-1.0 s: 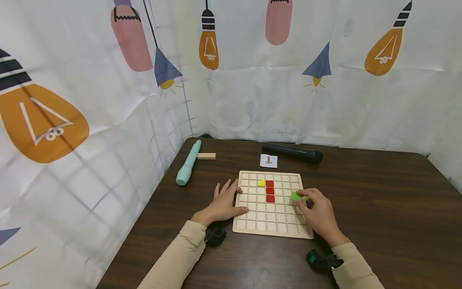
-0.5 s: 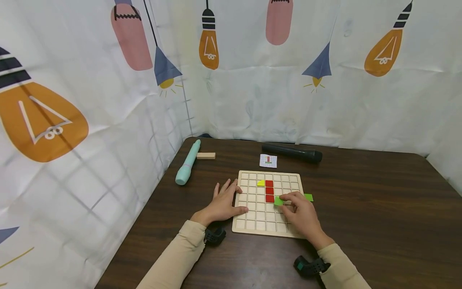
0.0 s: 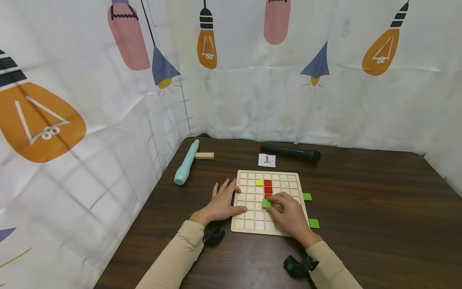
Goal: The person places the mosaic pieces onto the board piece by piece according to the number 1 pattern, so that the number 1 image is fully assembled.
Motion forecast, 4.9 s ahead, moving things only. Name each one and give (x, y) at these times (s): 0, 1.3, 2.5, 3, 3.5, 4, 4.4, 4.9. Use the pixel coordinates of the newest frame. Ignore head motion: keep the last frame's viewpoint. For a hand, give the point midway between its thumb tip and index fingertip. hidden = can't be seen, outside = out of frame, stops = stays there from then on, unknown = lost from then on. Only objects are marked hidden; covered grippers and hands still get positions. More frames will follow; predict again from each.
right hand: (260, 206) (254, 207) (285, 196) (303, 196) (303, 197) (302, 200) (304, 199) (293, 199)

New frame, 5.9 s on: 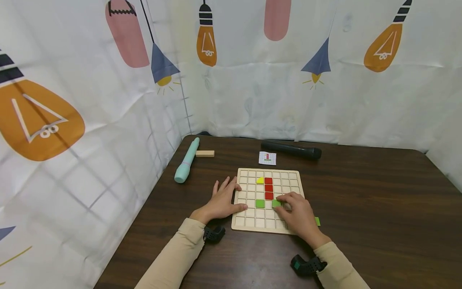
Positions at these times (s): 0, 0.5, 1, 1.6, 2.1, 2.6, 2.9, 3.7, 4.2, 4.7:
green square mosaic tile: (316, 221) (316, 221) (316, 221) (316, 221) (316, 221) (316, 221) (316, 221) (315, 222) (314, 216) (316, 211)
right hand: (269, 206) (265, 207) (263, 206) (263, 206) (267, 203) (296, 201) (309, 205) (310, 218) (310, 220) (311, 215)

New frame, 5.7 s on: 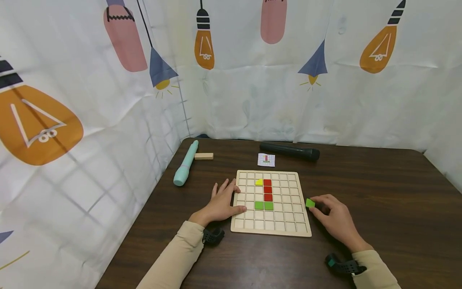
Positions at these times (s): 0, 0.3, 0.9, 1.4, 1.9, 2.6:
green square mosaic tile: (310, 204) (303, 202) (286, 204) (280, 207) stops
right hand: (305, 207) (299, 205) (281, 207) (274, 209) stops

